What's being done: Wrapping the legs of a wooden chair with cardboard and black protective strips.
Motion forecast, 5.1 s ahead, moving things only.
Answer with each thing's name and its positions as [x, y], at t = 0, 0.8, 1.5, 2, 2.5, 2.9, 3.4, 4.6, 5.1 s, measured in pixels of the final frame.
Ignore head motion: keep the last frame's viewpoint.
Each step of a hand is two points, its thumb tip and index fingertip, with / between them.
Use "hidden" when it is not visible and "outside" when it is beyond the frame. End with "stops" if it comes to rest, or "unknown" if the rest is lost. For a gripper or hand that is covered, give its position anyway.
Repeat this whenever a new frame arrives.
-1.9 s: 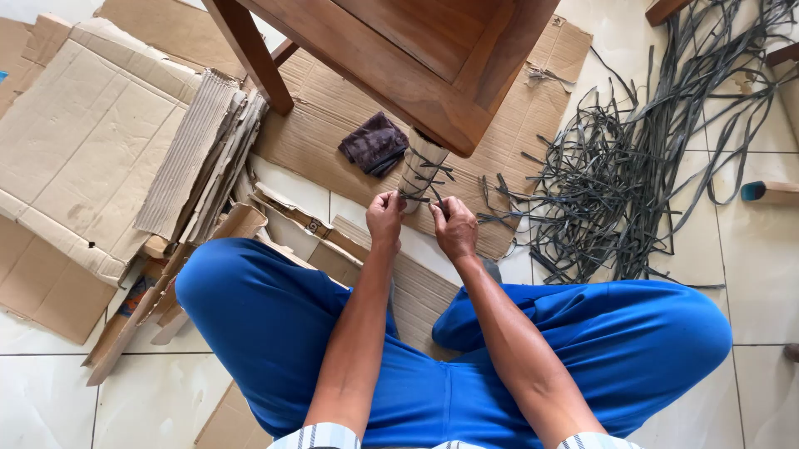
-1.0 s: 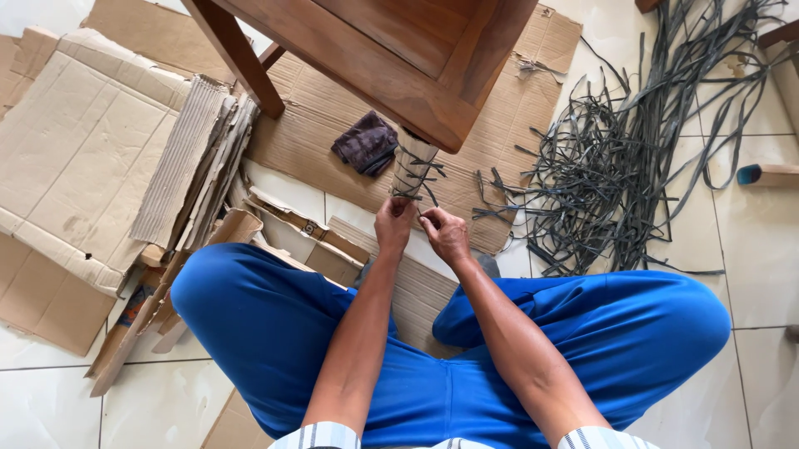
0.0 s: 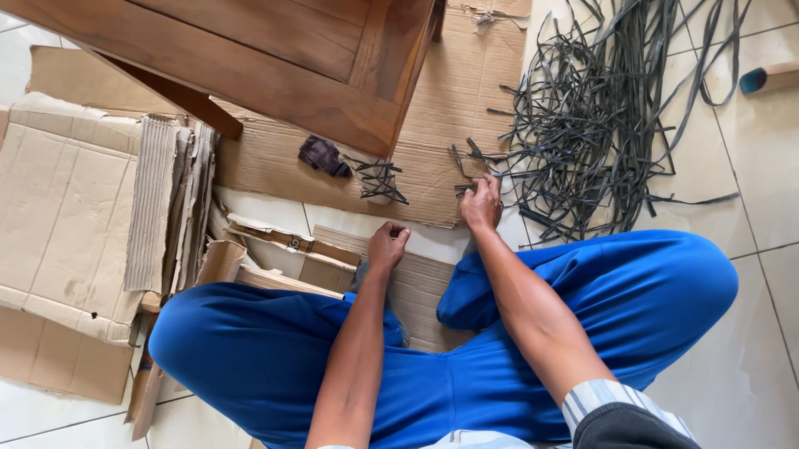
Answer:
black tie strip: [458, 162] [439, 181] [391, 222] [433, 175] [430, 224] [431, 232] [389, 208] [372, 216] [374, 210]
left hand: [409, 231]/[404, 231] [408, 231]/[403, 230] [372, 220]/[372, 220] [344, 218]/[342, 216] [346, 189]/[358, 184] [355, 195]/[368, 194] [360, 204]/[358, 200] [377, 214]/[374, 212] [378, 216]/[373, 215]
right hand: [468, 191]/[472, 184] [442, 204]/[439, 201] [402, 234]/[403, 233] [438, 182]/[438, 189] [407, 179]/[401, 184] [400, 201]/[397, 196] [404, 193]/[407, 197] [372, 237]/[369, 237] [367, 218]/[367, 216]

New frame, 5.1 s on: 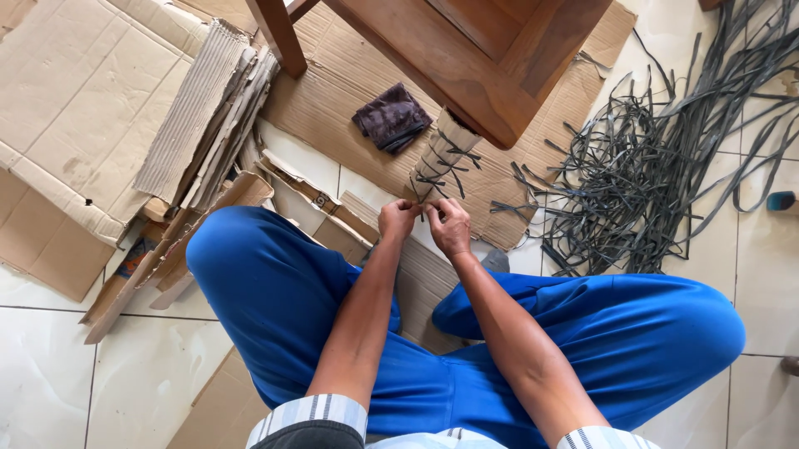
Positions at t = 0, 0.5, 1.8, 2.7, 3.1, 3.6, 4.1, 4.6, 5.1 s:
left hand: [421, 210]/[415, 207] [424, 218]/[422, 211] [405, 187]/[413, 198] [421, 202]/[417, 195] [419, 210]/[416, 203] [410, 201]/[410, 199] [406, 198]/[408, 198] [408, 201]/[415, 197] [420, 208]/[419, 205]
right hand: [426, 207]/[426, 205] [422, 203]/[425, 200] [425, 203]/[426, 200] [425, 205]/[422, 199] [426, 212]/[420, 203] [438, 198]/[442, 197] [442, 197]/[445, 196] [434, 206]/[433, 198] [432, 207]/[424, 195]

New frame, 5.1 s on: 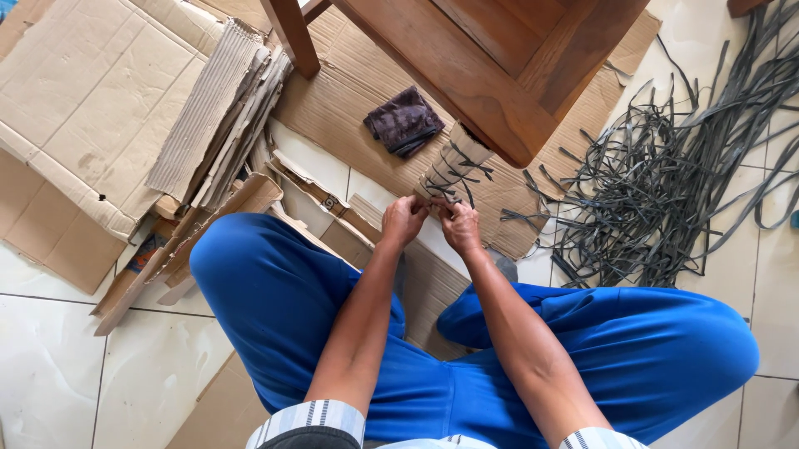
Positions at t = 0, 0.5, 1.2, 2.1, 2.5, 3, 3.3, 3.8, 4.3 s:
left hand: [426, 212]/[426, 208] [415, 191]/[424, 199] [425, 202]/[427, 198] [424, 200]/[427, 199] [426, 202]/[426, 198] [420, 199]/[423, 200] [419, 198]/[420, 198] [429, 211]/[428, 211] [428, 207]/[426, 206]
right hand: [439, 210]/[432, 199] [434, 206]/[431, 200] [432, 204]/[434, 201] [428, 205]/[428, 198] [430, 206]/[429, 200] [430, 209]/[432, 203] [434, 215]/[438, 212] [432, 219]/[435, 219] [428, 227]/[431, 228]

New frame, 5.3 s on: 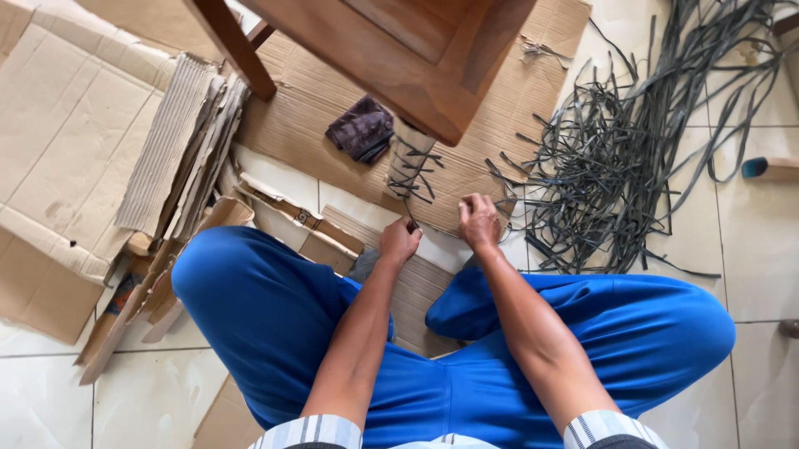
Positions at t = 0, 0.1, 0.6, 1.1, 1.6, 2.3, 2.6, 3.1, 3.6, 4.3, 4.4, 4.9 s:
pile of black strips: [605, 162] [605, 162] [605, 162] [616, 167] [625, 173] [637, 165] [625, 165] [625, 171] [632, 173] [637, 168] [647, 150] [647, 150]
left hand: [420, 232]/[414, 230] [428, 235]/[425, 232] [468, 251]/[461, 223] [475, 253]/[460, 222] [477, 250]/[460, 222] [469, 250]/[459, 227] [466, 256]/[456, 228] [464, 260]/[455, 228] [465, 248]/[454, 222] [460, 241]/[452, 221] [459, 238]/[453, 220] [444, 217]/[440, 206]
right hand: [461, 207]/[465, 202] [474, 201]/[480, 194] [522, 168]/[538, 153] [517, 151]/[539, 134] [525, 228]/[527, 203] [524, 203]/[532, 194] [529, 166]/[543, 144] [534, 153]/[543, 139] [503, 236]/[510, 223] [521, 235]/[525, 223] [502, 220]/[509, 203] [500, 83]/[497, 62]

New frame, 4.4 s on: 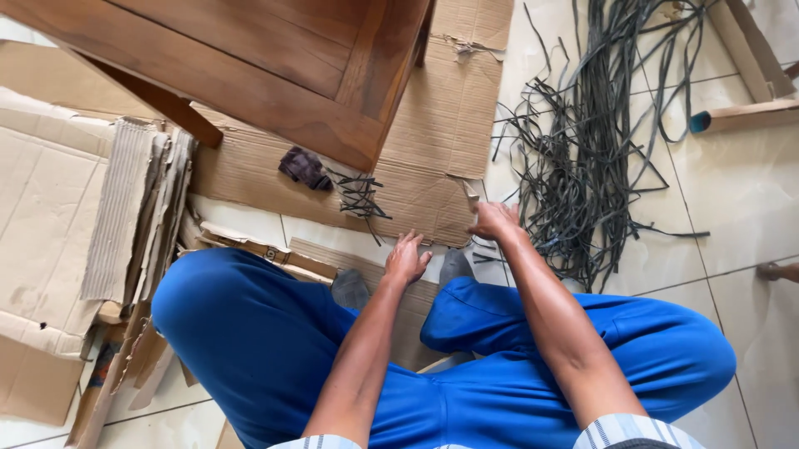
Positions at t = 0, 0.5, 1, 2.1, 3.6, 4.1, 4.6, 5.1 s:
wooden chair: [256, 56] [256, 56] [292, 20] outside outside outside [378, 16] [350, 22]
left hand: [429, 255]/[421, 237] [409, 237]/[404, 226] [358, 209]/[360, 206] outside [312, 118]/[281, 109] [359, 138]/[360, 109] [369, 147]/[373, 131] [325, 247]/[316, 242]
right hand: [468, 230]/[473, 212] [413, 110]/[407, 90] [363, 132]/[416, 87] [435, 13]/outside outside outside [515, 75]/[507, 71] [375, 241]/[376, 240]

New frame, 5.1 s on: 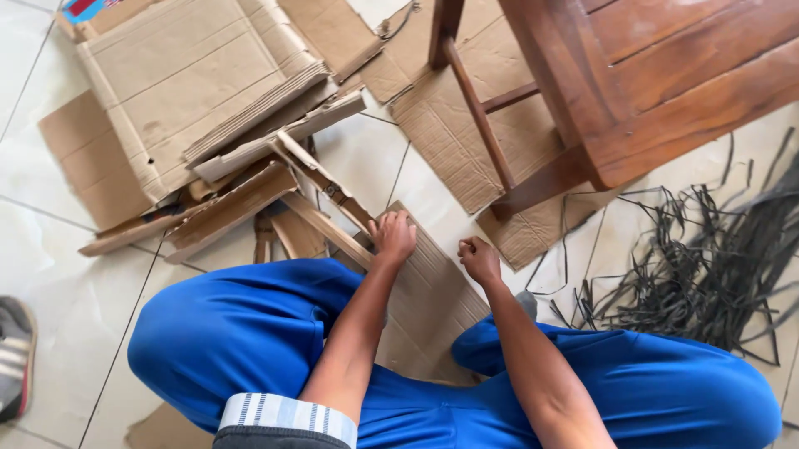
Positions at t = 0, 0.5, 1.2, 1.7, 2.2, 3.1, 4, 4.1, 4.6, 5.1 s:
folded brown cardboard strip: [231, 210] [231, 210] [256, 186] [467, 148] [515, 241] [529, 208] [535, 220] [534, 220] [545, 219] hidden
left hand: [412, 227]/[406, 218] [335, 220]/[339, 222] [307, 173]/[299, 168] [469, 159]/[468, 150] [520, 178]/[525, 173] [551, 203]/[533, 153] [539, 209]/[536, 173] [534, 203]/[536, 171] [572, 217]/[548, 169] [563, 220]/[550, 181]
right hand: [459, 247]/[459, 246] [448, 250]/[447, 250] [452, 255]/[451, 253] [478, 211]/[475, 210] [581, 212]/[541, 222] [581, 194]/[566, 194] [574, 205]/[566, 179] [573, 203]/[567, 176] [597, 213]/[563, 190] [544, 277]/[555, 271]

